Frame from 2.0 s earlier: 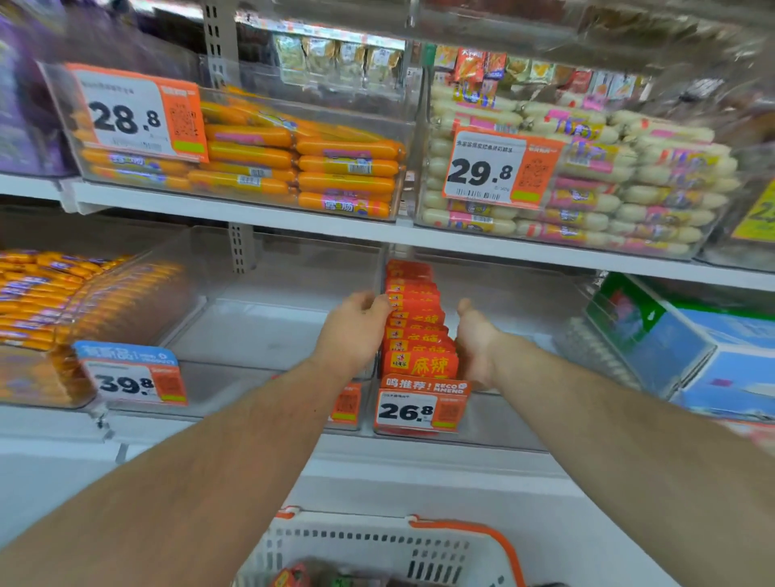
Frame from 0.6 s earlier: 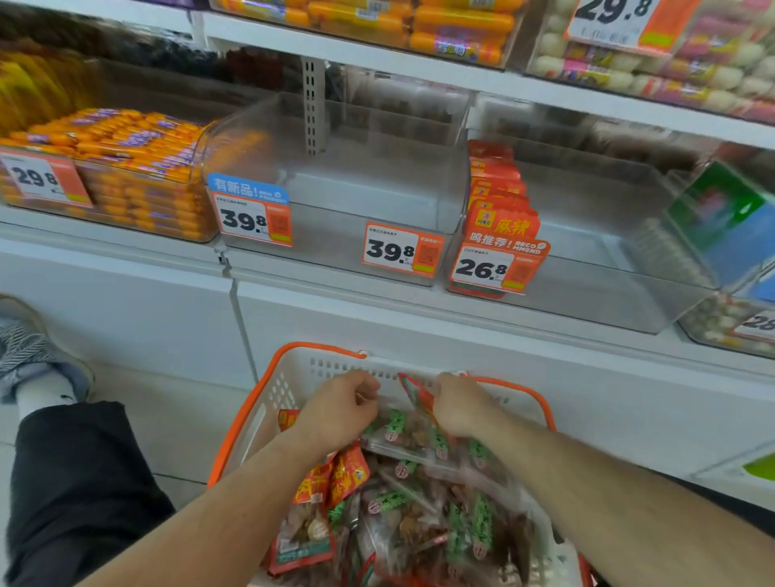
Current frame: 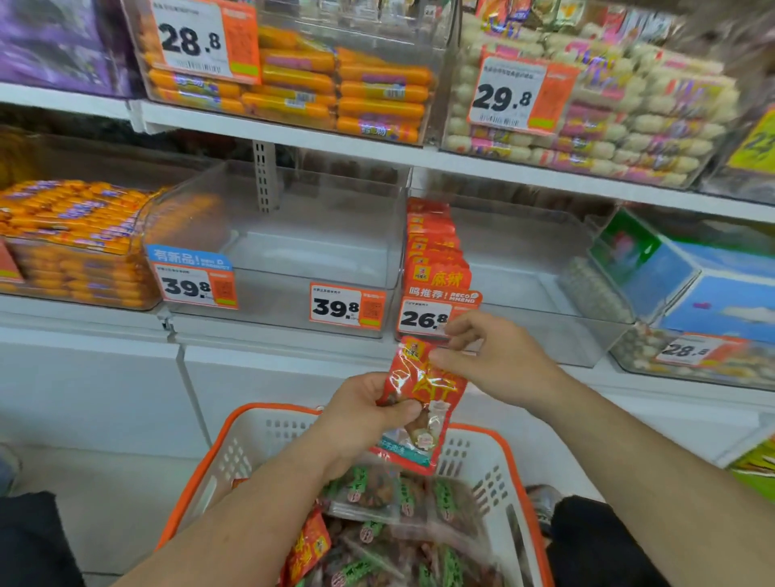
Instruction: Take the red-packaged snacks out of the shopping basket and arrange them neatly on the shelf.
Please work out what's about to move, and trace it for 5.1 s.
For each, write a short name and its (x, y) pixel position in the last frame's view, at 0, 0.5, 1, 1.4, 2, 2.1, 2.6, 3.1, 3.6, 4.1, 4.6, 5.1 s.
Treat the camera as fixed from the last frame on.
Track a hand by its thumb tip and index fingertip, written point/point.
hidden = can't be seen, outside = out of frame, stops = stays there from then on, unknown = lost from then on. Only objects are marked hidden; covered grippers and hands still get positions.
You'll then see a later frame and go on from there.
red snack packet: (420, 403) (487, 318) (483, 232) (447, 260) (442, 272) (441, 272) (436, 278) stops
left hand: (415, 410)/(421, 399) (421, 256)/(430, 276) (428, 262)/(422, 257) (415, 262)/(419, 257) (435, 254)/(429, 256) (432, 267)/(428, 264) (409, 210)/(408, 217) (416, 218)/(418, 227) (414, 217)/(419, 226) (419, 220)/(419, 226) (403, 220)/(416, 238) (403, 225)/(410, 235)
right hand: (427, 350)/(441, 334) (504, 296)/(511, 306) (500, 219)/(502, 221) (459, 247)/(462, 267) (443, 281)/(449, 282) (443, 280)/(446, 279) (497, 229)/(484, 268) (466, 210)/(419, 252) (468, 221)/(440, 250) (462, 223)/(432, 263) (460, 216)/(432, 255) (457, 194)/(426, 237)

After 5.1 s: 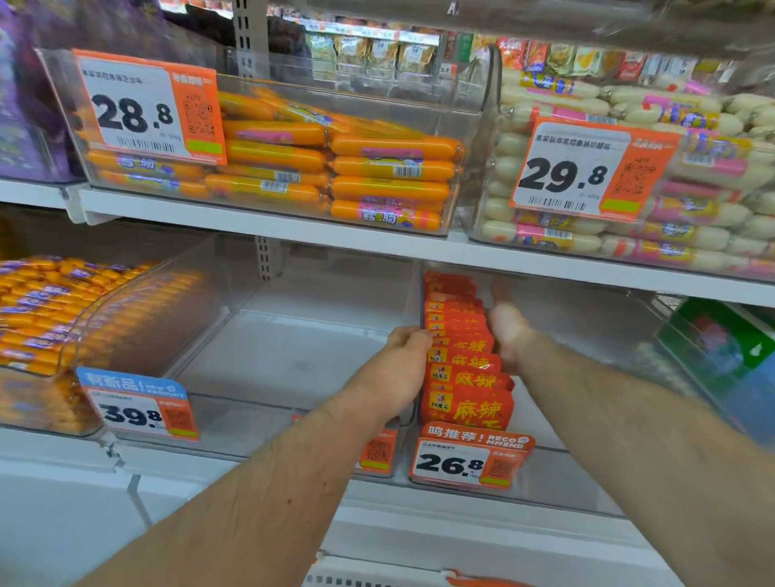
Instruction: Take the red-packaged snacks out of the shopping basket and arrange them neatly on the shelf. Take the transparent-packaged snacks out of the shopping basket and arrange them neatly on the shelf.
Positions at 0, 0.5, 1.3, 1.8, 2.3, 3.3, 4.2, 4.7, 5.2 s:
clear snack packet with green label: hidden hidden hidden hidden hidden outside outside (225, 518) (267, 312)
left hand: (421, 324)/(430, 333) (420, 322)/(428, 329) (421, 321)/(431, 333) (423, 322)/(431, 331) (426, 319)/(436, 335) outside outside (213, 417)/(210, 390) (160, 323)/(168, 293)
right hand: (488, 275)/(450, 324) (502, 293)/(465, 342) (528, 301)/(480, 334) (513, 314)/(447, 362) (520, 311)/(462, 376) outside outside (241, 498)/(248, 499) (288, 301)/(292, 305)

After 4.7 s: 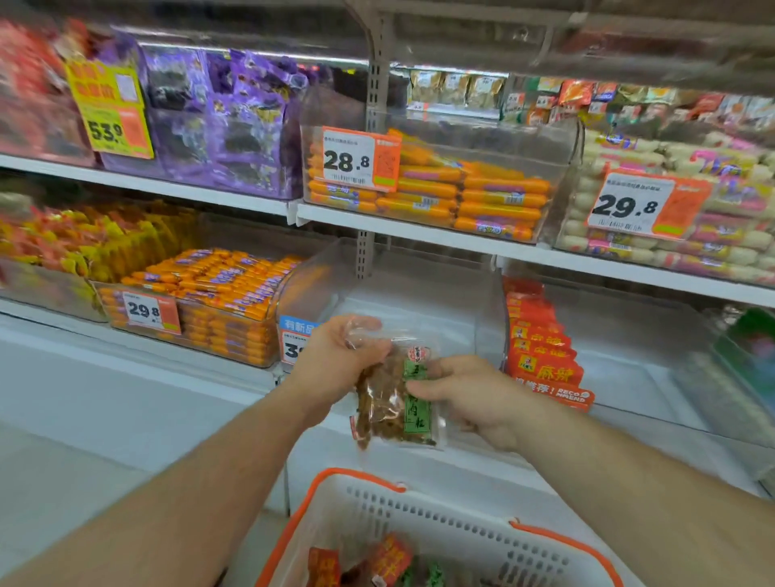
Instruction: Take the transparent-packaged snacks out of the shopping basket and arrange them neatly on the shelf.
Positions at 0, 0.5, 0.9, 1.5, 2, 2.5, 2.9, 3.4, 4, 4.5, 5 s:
clear snack packet with green label: (398, 393) (388, 293) (365, 287) (358, 284) stops
clear snack packet with green label: hidden hidden hidden hidden hidden (425, 568) (423, 583) (433, 551) (408, 435) (405, 344) (372, 289)
left hand: (385, 341)/(382, 326) (323, 292)/(325, 273) (301, 284)/(315, 274) (304, 285)/(315, 274) (341, 295)/(345, 288) (400, 408)/(405, 392) (426, 483)/(437, 466) (409, 502)/(418, 480) (414, 455)/(422, 423) (347, 280)/(350, 291) (327, 288)/(319, 271)
right hand: (403, 388)/(407, 389) (399, 287)/(405, 289) (377, 282)/(377, 283) (368, 278)/(376, 289) (373, 282)/(374, 289) (420, 416)/(418, 423) outside/(443, 585) (459, 532)/(457, 534) (435, 402)/(457, 417) (416, 344)/(425, 349) (372, 287)/(389, 287)

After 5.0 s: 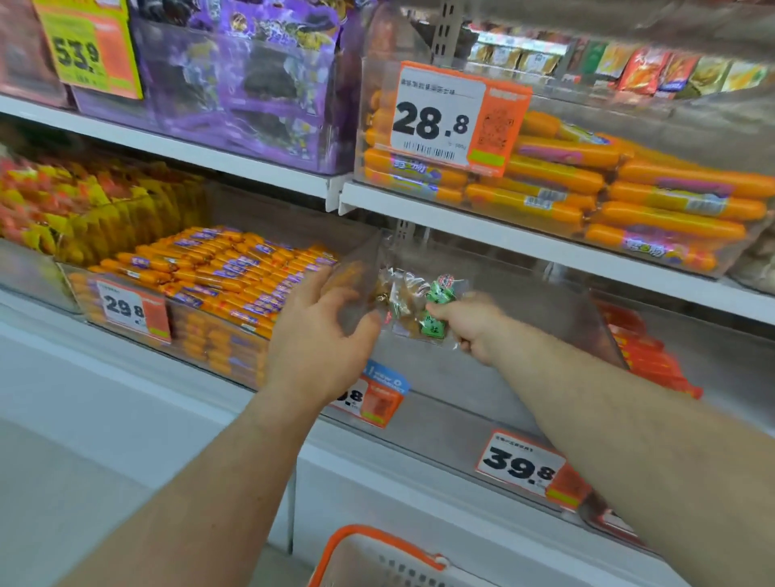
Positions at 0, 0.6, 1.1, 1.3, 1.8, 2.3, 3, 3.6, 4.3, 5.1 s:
clear snack packet with green label: (424, 306) (396, 296) (402, 305) (401, 309) (398, 311) (398, 311) (398, 311) (398, 311) (398, 311) hidden
clear snack packet with green label: hidden hidden hidden hidden hidden outside outside outside (518, 544) (402, 316)
left hand: (376, 312)/(360, 281) (368, 318)/(352, 297) (368, 311)/(353, 290) (375, 311)/(359, 288) (382, 325)/(368, 301) outside outside outside (397, 334)/(397, 337) (347, 309)/(349, 316)
right hand: (422, 302)/(442, 302) (396, 295)/(412, 298) (394, 306)/(403, 309) (400, 311)/(410, 309) (425, 309)/(427, 313) (501, 508)/(502, 525) outside (531, 579)/outside (515, 489)/(481, 480) (395, 313)/(407, 327)

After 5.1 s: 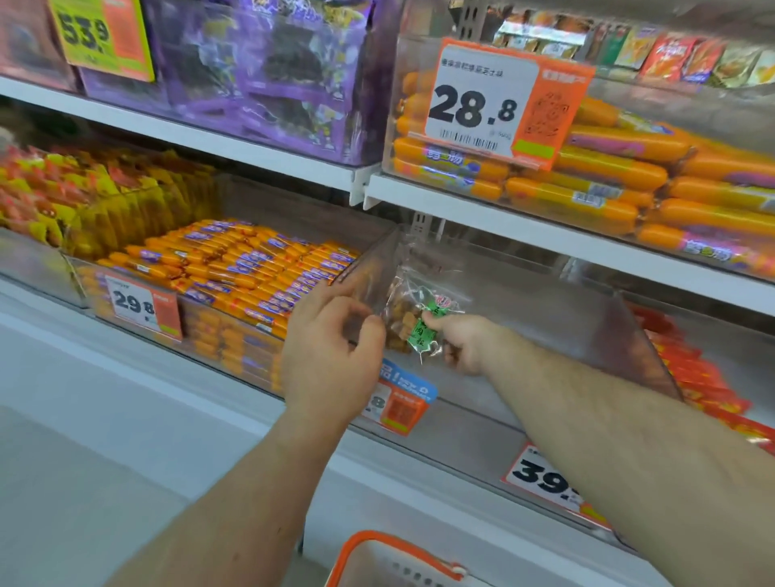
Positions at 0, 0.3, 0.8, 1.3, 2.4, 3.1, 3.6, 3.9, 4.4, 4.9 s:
clear snack packet with green label: (424, 318) (419, 314) (418, 294) (421, 303) (424, 304) (423, 298) (414, 300) stops
left hand: (373, 312)/(373, 319) (370, 310)/(373, 317) (369, 312)/(374, 318) (372, 316)/(375, 323) (388, 326)/(385, 317) (415, 330)/(402, 312) outside outside outside outside/(515, 586)
right hand: (415, 314)/(427, 329) (402, 306)/(417, 320) (414, 296)/(433, 284) (414, 314)/(418, 317) (440, 290)/(439, 312) (437, 287)/(448, 307) (545, 525)/(535, 532) outside outside (545, 574)/outside

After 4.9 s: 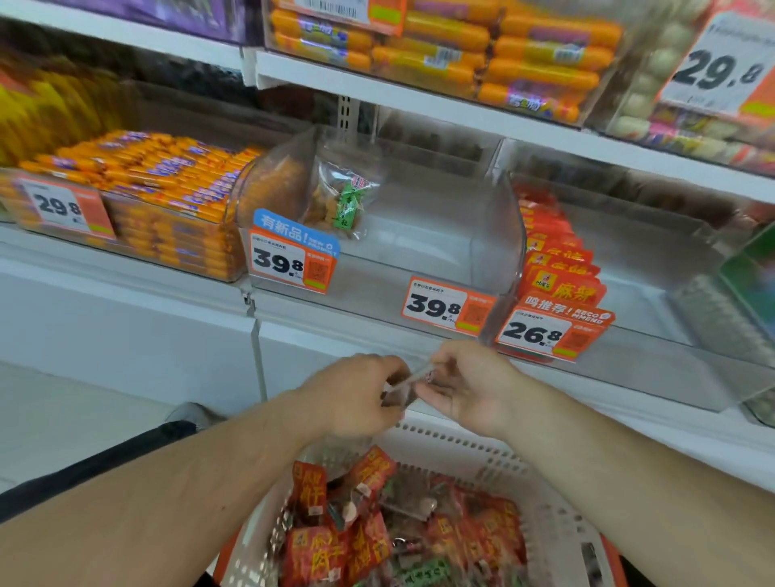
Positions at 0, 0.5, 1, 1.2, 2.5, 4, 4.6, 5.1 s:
clear snack packet with green label: (409, 382) (386, 320) (377, 205) (361, 184) (326, 195) (335, 198) stops
clear snack packet with green label: hidden hidden hidden hidden hidden (430, 478) (402, 367) (376, 343)
left hand: (408, 412)/(411, 380) (373, 304)/(377, 301) (291, 206)/(262, 164) (303, 216)/(260, 171) (308, 215)/(271, 169) (386, 426)/(394, 402) (395, 380)/(414, 352) (376, 318)/(388, 291)
right hand: (427, 365)/(445, 367) (394, 331)/(405, 321) (393, 202)/(399, 217) (362, 188)/(377, 202) (337, 210)/(354, 215) (441, 462)/(453, 473) (401, 344)/(414, 364) (375, 344)/(382, 340)

